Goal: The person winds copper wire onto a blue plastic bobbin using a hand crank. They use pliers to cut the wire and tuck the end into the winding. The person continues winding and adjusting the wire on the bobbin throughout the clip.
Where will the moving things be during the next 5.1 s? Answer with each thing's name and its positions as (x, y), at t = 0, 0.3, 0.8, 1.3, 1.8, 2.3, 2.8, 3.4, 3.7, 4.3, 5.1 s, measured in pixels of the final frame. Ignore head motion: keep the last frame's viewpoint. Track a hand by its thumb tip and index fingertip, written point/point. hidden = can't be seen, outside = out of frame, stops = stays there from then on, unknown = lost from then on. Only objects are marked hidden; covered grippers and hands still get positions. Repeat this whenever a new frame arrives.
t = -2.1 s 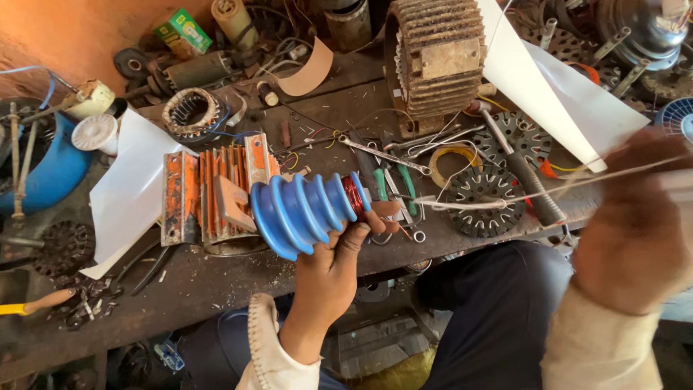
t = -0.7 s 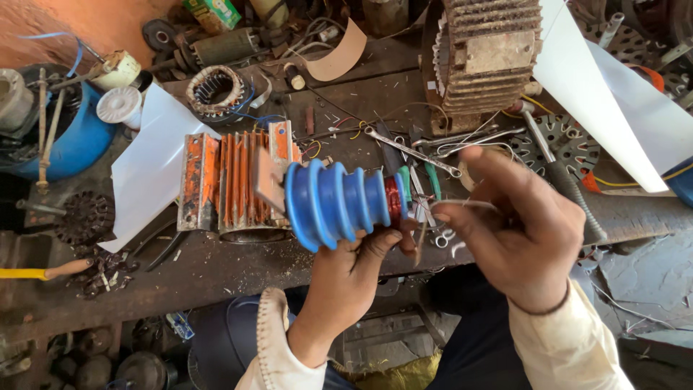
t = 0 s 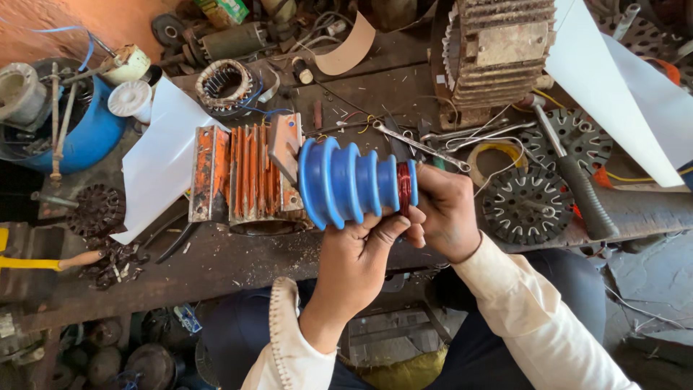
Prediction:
blue stepped bobbin with copper coil: (352, 184) (372, 195) (338, 192) (317, 186) (336, 190) (338, 189) (335, 198) (355, 181) (335, 181) (336, 202) (338, 196)
white string: (493, 175) (490, 177) (455, 215) (443, 247) (469, 244) (420, 195) (410, 219) (432, 223) (422, 236) (391, 246) (418, 254)
left hand: (406, 219)/(416, 215) (420, 230)/(429, 221) (399, 218)/(405, 206) (383, 209)/(395, 206) (394, 214)/(407, 211) (394, 218)/(393, 205) (396, 222)/(391, 207) (406, 221)/(389, 213) (404, 235)/(379, 227) (420, 251)/(391, 224) (412, 237)/(407, 215)
right hand: (408, 195)/(396, 183) (409, 208)/(400, 198) (407, 246)/(399, 219) (419, 284)/(411, 260) (465, 205)/(471, 193) (415, 214)/(419, 199) (420, 220)/(423, 205) (421, 229)/(417, 217) (400, 235)/(406, 218) (396, 245)/(419, 230) (411, 258)/(417, 249)

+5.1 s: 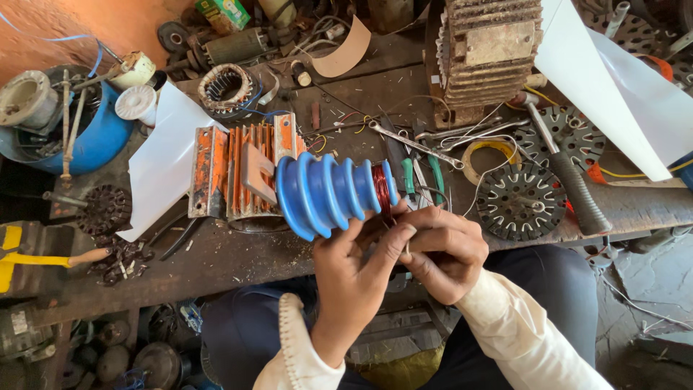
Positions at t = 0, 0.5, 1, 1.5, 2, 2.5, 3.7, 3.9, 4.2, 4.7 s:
blue stepped bobbin with copper coil: (330, 193) (327, 205) (317, 202) (311, 206) (319, 206) (346, 195) (315, 192) (330, 182) (336, 190) (370, 136)
white string: (407, 249) (434, 238) (412, 217) (398, 217) (412, 226) (421, 224) (389, 219) (403, 238) (404, 261) (406, 246)
left hand: (401, 232)/(397, 211) (396, 227)/(392, 210) (396, 218)/(389, 202) (389, 220)/(380, 199) (395, 223)/(382, 203) (400, 226)/(406, 223) (351, 216)/(355, 204) (354, 214)/(358, 205) (367, 218)/(380, 221) (351, 212)/(358, 208)
right hand: (400, 253)/(406, 244) (445, 255)/(438, 246) (412, 216)/(413, 207) (407, 229)/(404, 214) (430, 225)/(416, 191) (439, 220)/(434, 193) (427, 223)/(419, 216) (432, 271)/(423, 266) (402, 307)/(407, 303) (425, 220)/(425, 210)

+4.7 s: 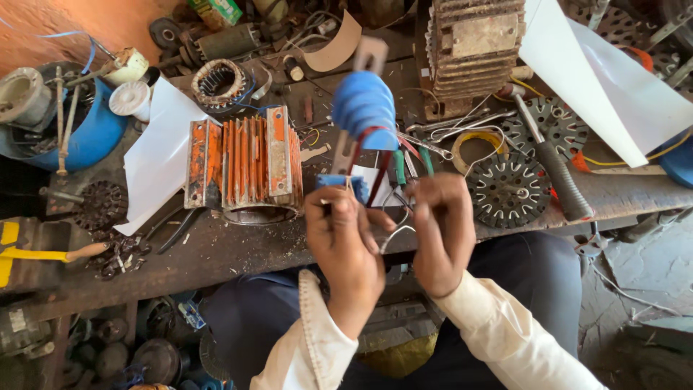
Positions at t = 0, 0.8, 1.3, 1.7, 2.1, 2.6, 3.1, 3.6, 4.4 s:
blue stepped bobbin with copper coil: (363, 128) (361, 147) (370, 157) (373, 161) (383, 179) (385, 188) (377, 186) (367, 204) (381, 185)
white string: (396, 231) (406, 229) (383, 214) (383, 217) (376, 233) (376, 245) (372, 223) (429, 244) (409, 233)
left hand: (344, 200)/(350, 195) (397, 174)/(395, 179) (388, 181)/(388, 181) (378, 195)/(371, 178) (368, 212)/(358, 214) (365, 206)/(358, 210) (381, 236)/(370, 227) (411, 260)/(415, 247) (384, 215)/(375, 221)
right hand: (415, 208)/(415, 198) (397, 158)/(392, 165) (392, 196)/(394, 181) (392, 189)/(388, 185) (400, 202)/(389, 213) (401, 223)/(394, 231) (400, 256)/(385, 240) (409, 256)/(398, 233) (397, 228)/(391, 224)

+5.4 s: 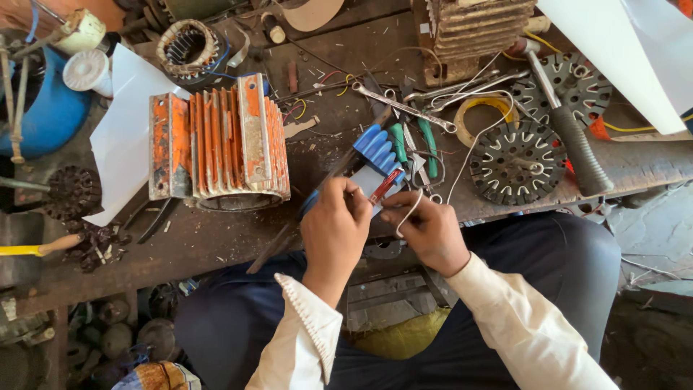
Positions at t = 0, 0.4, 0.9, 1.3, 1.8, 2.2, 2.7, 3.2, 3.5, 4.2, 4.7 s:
blue stepped bobbin with copper coil: (371, 157) (379, 150) (375, 153) (378, 150) (366, 159) (360, 149) (366, 152) (364, 149) (364, 152) (358, 147) (367, 146)
white string: (409, 213) (396, 211) (397, 206) (403, 243) (400, 251) (440, 197) (440, 197) (440, 197) (440, 197) (440, 197) (372, 226)
green-handled pliers: (410, 134) (410, 134) (410, 134) (410, 134) (410, 134) (410, 134) (407, 133) (407, 130) (409, 126) (427, 60) (445, 165)
long silver ring spanner: (404, 107) (404, 107) (404, 107) (404, 107) (404, 107) (418, 63) (411, 68) stops
left hand: (363, 193)/(352, 189) (386, 183)/(379, 176) (365, 162)/(354, 153) (383, 184)/(387, 177) (385, 197)/(370, 184) (369, 199)/(363, 186) (369, 199)/(363, 194) (365, 190)/(361, 189) (369, 193)/(365, 194) (362, 190)/(359, 185) (361, 191)/(358, 186)
right hand: (390, 215)/(390, 201) (390, 221)/(384, 200) (400, 219)/(388, 197) (391, 244)/(379, 221) (438, 127)/(440, 114) (439, 90)/(450, 83) (409, 143)/(414, 122) (409, 127)/(417, 124) (414, 130)/(429, 115) (450, 75)/(467, 51) (463, 168)/(443, 150)

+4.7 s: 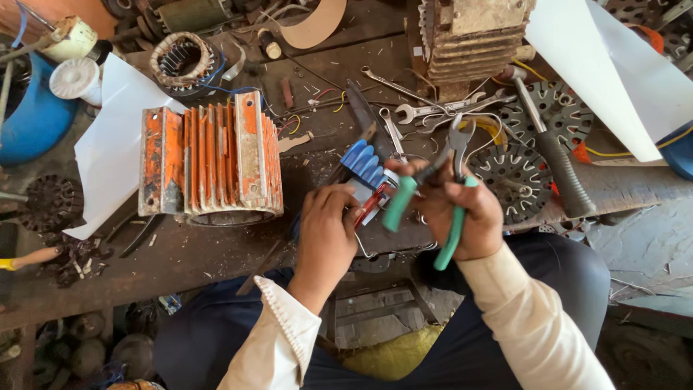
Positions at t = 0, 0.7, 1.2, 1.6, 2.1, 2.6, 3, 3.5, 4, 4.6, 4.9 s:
blue stepped bobbin with copper coil: (362, 170) (370, 175) (373, 176) (370, 174) (369, 179) (332, 197) (332, 197) (332, 197) (362, 166) (303, 217) (128, 276)
white string: (365, 247) (374, 234) (370, 217) (368, 215) (369, 221) (356, 228) (438, 230) stops
green-handled pliers: (439, 190) (385, 275) (380, 268) (378, 269) (378, 270) (394, 259) (448, 172) (433, 160) (438, 157) (437, 160) (444, 173)
left hand: (354, 211)/(352, 206) (356, 208)/(350, 207) (357, 212)/(351, 209) (359, 211)/(353, 209) (360, 209)/(353, 210) (340, 191)/(338, 192) (417, 305)/(424, 295) (385, 231)/(378, 222) (383, 156)/(348, 145) (341, 219)/(267, 158) (176, 284)/(105, 210)
right hand: (455, 193)/(436, 174) (385, 282)/(369, 269) (382, 272)/(370, 263) (379, 279)/(373, 266) (381, 237)/(351, 268) (384, 278)/(374, 266) (441, 194)/(462, 160) (432, 176)/(443, 150) (432, 171)/(441, 152) (423, 171)/(438, 151) (364, 226)/(360, 195)

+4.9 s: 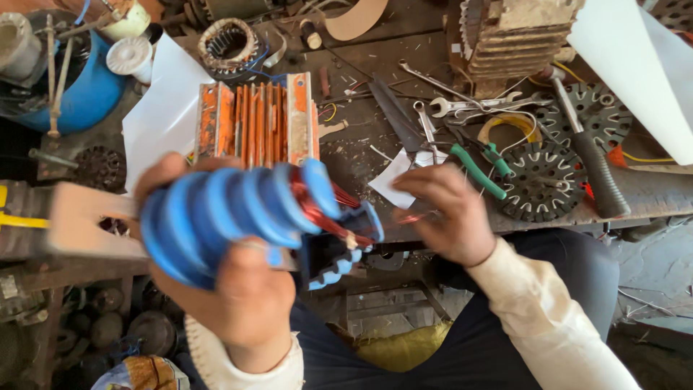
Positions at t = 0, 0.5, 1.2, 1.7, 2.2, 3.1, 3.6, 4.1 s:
blue stepped bobbin with copper coil: (238, 217) (196, 259) (187, 296) (254, 259) (202, 378) (121, 382) outside (284, 340)
left hand: (256, 239)/(184, 171) (281, 247)/(203, 191) (295, 255)/(221, 199) (316, 244)/(247, 186) (327, 290)/(272, 192) (278, 291)/(275, 185) (345, 307)/(317, 199) (330, 302)/(324, 198)
right hand: (397, 216)/(397, 185) (377, 223)/(364, 208) (386, 241)/(372, 240) (387, 229)/(364, 224) (451, 379)/(422, 302) (471, 368)/(438, 352) (494, 311)/(490, 310) (407, 173)/(395, 179)

